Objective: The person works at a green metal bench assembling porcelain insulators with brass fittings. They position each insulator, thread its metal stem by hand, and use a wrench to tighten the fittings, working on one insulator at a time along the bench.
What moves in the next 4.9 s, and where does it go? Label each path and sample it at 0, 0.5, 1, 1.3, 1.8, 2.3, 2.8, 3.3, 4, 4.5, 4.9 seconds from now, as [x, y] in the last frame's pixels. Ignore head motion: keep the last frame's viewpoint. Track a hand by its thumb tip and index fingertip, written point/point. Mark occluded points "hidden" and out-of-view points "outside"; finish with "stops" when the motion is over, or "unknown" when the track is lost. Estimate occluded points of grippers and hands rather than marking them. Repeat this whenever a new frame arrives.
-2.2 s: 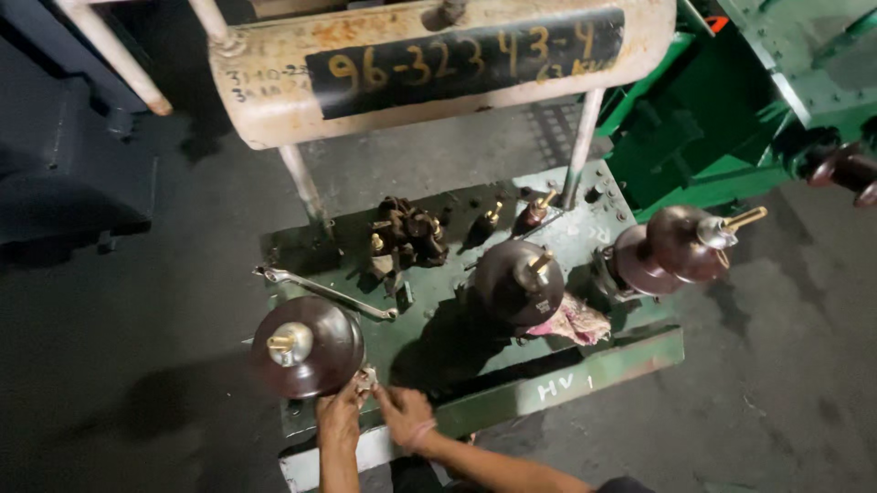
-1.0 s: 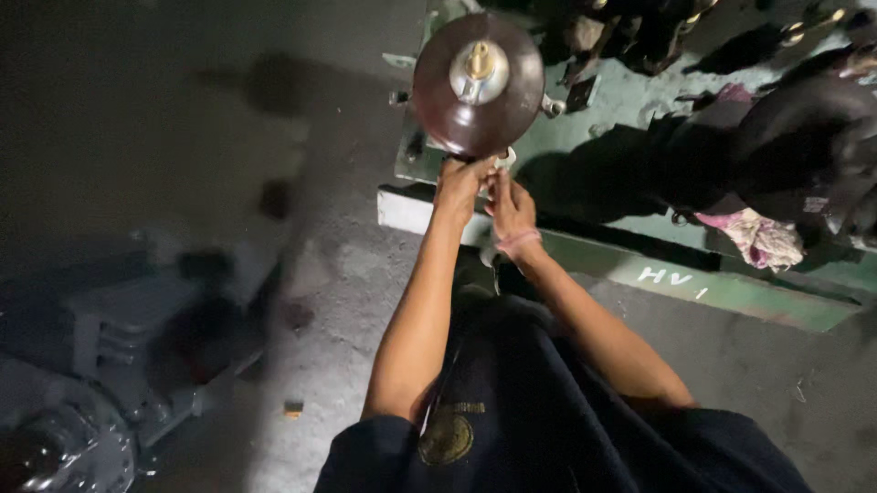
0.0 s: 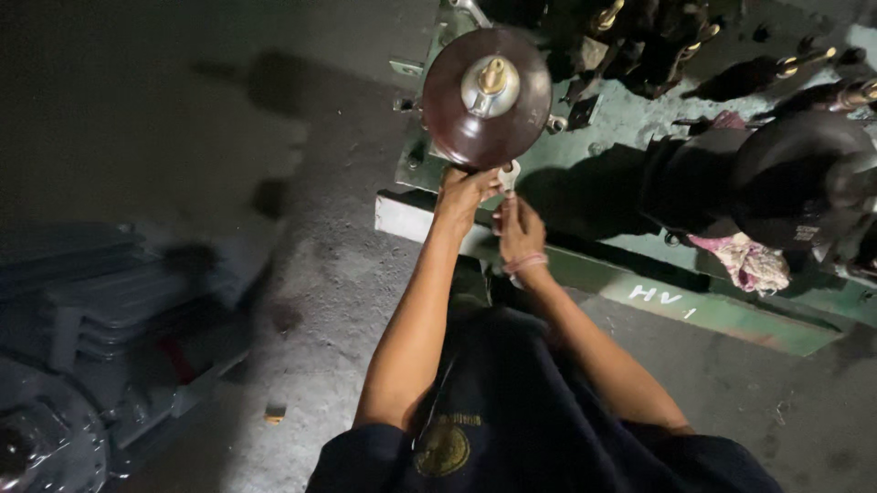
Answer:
silver open-end wrench: [510, 208] [557, 157] [511, 211] [493, 211] [593, 148] [493, 202] [587, 167] [533, 191] [491, 204] [553, 148] [491, 200]
left hand: [498, 166]/[502, 161] [500, 169]/[507, 161] [504, 161]/[508, 153] [506, 159]/[505, 163] [510, 154]/[514, 146] [506, 155]/[505, 145] [510, 154]/[513, 148] [505, 160]/[508, 153] [489, 170]/[479, 175] [468, 161]/[477, 156] [489, 158]/[488, 162]
right hand: [508, 189]/[496, 209] [522, 166]/[560, 175] [516, 187]/[496, 199] [506, 173]/[483, 179] [563, 143]/[585, 148] [510, 162]/[490, 173] [565, 150]/[581, 164] [504, 155]/[525, 181] [487, 206]/[483, 200] [528, 145]/[548, 143] [481, 191]/[486, 181]

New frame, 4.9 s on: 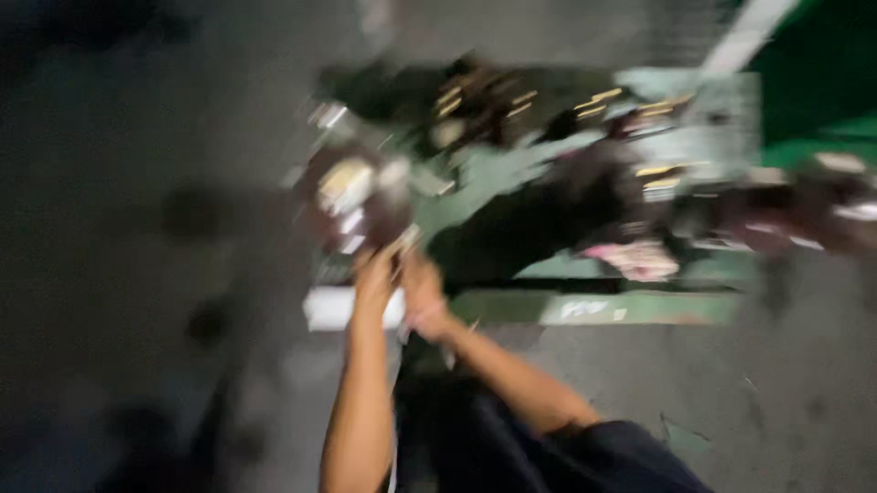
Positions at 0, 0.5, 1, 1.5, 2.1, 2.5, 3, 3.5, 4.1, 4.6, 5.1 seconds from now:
silver open-end wrench: [407, 274] [478, 229] [417, 276] [466, 241] [455, 183] [424, 267] [463, 198] [470, 258] [477, 265] [469, 268] [475, 274]
left hand: [397, 237]/[397, 240] [415, 236]/[421, 229] [410, 239]/[413, 236] [423, 229]/[422, 224] [420, 218]/[424, 211] [417, 220]/[418, 219] [417, 223]/[420, 219] [408, 228]/[406, 230] stops
right hand: [394, 269]/[398, 258] [447, 225]/[477, 227] [412, 235]/[402, 249] [450, 232]/[454, 231] [447, 199]/[463, 184] [423, 238]/[410, 254] [447, 205]/[463, 195] [457, 251]/[472, 273] [464, 258]/[467, 258] [461, 267]/[460, 265] [469, 275]/[470, 258]

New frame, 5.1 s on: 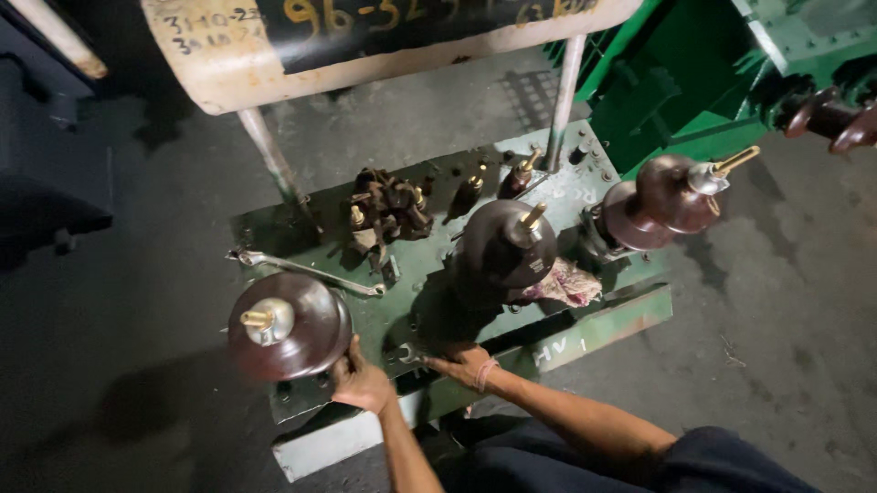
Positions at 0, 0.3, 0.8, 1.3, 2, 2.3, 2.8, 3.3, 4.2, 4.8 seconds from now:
silver open-end wrench: [436, 360] [450, 357] [473, 353] [477, 358] [474, 360] [471, 360] [467, 357] [443, 337] [422, 333] [401, 319]
left hand: [353, 339]/[354, 342] [354, 339]/[354, 340] [366, 333]/[366, 332] [368, 334]/[364, 330] [371, 329]/[365, 335] [371, 328]/[361, 337] [370, 327]/[368, 331] [369, 328]/[363, 332] [369, 337]/[367, 338] [365, 344]/[362, 339]
right hand: [430, 363]/[426, 346] [441, 361]/[438, 343] [463, 352]/[475, 362] [468, 355]/[485, 369] [464, 358]/[483, 372] [462, 360]/[478, 371] [455, 358]/[467, 368] [431, 351]/[437, 352] [405, 343]/[416, 344] [383, 338]/[387, 326]

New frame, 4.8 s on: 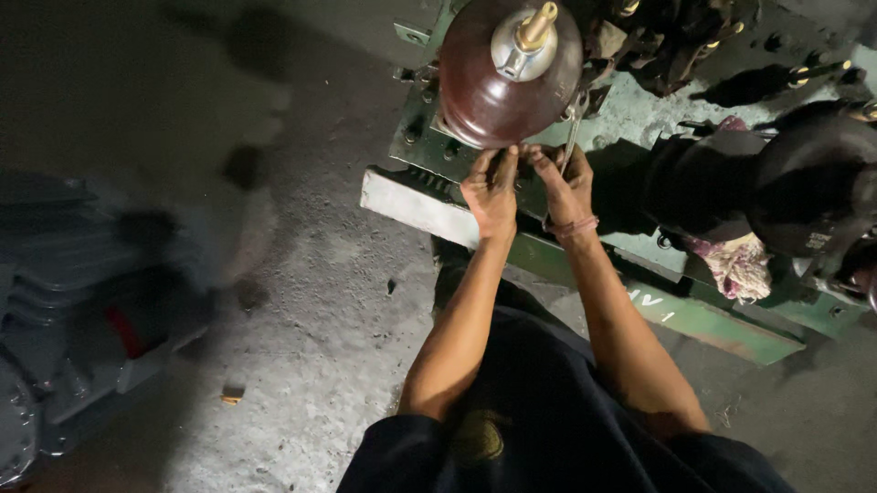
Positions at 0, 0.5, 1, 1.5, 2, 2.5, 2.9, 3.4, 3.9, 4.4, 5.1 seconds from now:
silver open-end wrench: [566, 157] [589, 198] [595, 222] [568, 171] [578, 160] [574, 179] [583, 204] [589, 225] [580, 251] [474, 279] [419, 127]
left hand: [513, 151]/[512, 144] [505, 167]/[493, 152] [508, 155]/[497, 155] [503, 157]/[499, 153] [492, 153]/[494, 151] [524, 182]/[521, 177] [527, 176]/[530, 157] [528, 171]/[529, 154] [449, 155]/[440, 143] [491, 86]/[517, 74] [479, 118]/[502, 106]
right hand: [534, 160]/[547, 152] [551, 207]/[565, 198] [564, 226]/[579, 227] [542, 169]/[563, 169] [562, 151]/[569, 161] [544, 186]/[568, 181] [552, 209]/[580, 205] [558, 225]/[577, 223] [553, 250]/[571, 263] [458, 270]/[459, 285] [442, 121]/[448, 123]

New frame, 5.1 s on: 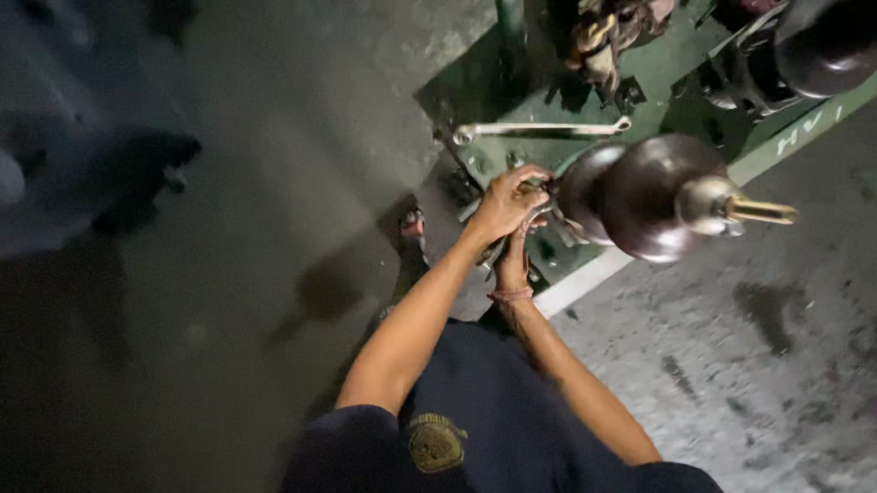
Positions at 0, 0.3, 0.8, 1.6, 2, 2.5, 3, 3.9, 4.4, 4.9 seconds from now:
silver open-end wrench: [510, 237] [508, 227] [502, 247] [503, 232] [490, 222] [501, 235] [491, 215] [460, 183] [478, 177] [472, 163]
left hand: [551, 192]/[554, 167] [551, 199]/[560, 178] [542, 210]/[547, 188] [526, 200]/[535, 182] [529, 205]/[539, 192] [535, 213]/[548, 196] [532, 202]/[542, 193] [511, 180]/[516, 178] [515, 172]/[525, 167] [511, 161]/[517, 159]
right hand: [524, 219]/[515, 209] [524, 187]/[502, 164] [518, 232]/[514, 218] [479, 225]/[501, 203] [500, 213]/[501, 195] [511, 236]/[493, 238] [501, 210]/[490, 200] [479, 183]/[468, 182] [514, 185]/[504, 178] [493, 169]/[470, 162]

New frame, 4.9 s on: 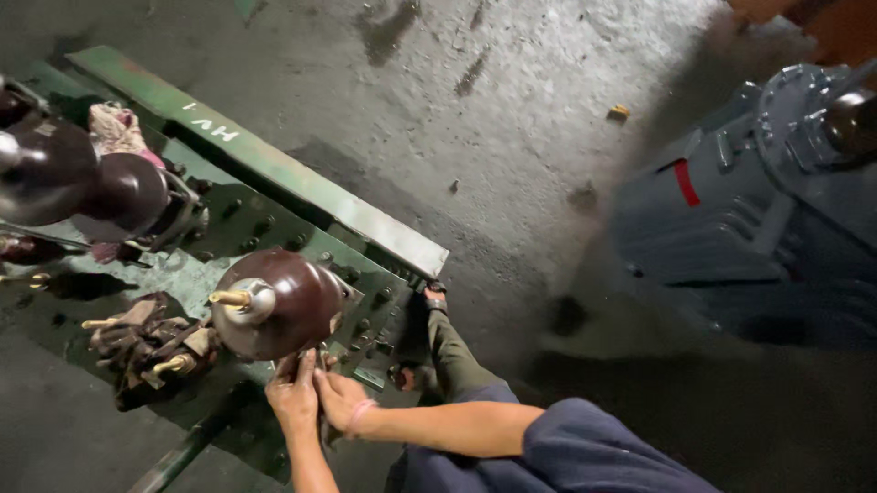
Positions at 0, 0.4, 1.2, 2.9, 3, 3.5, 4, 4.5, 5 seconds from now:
silver open-end wrench: [325, 388] [367, 355] [335, 380] [371, 333] [394, 307] [337, 392] [370, 317] [363, 367] [368, 364]
left hand: [311, 354]/[309, 347] [320, 352]/[312, 343] [321, 347]/[318, 346] [324, 341]/[312, 328] [328, 339]/[316, 329] [327, 344]/[316, 332] [324, 343]/[314, 331] [329, 343]/[320, 334] [331, 342]/[321, 330]
right hand: [322, 371]/[326, 386] [351, 348]/[371, 355] [330, 352]/[334, 366] [345, 344]/[356, 329] [371, 325]/[384, 324] [326, 344]/[301, 344] [368, 305]/[349, 328] [336, 340]/[356, 364] [344, 347]/[344, 349]

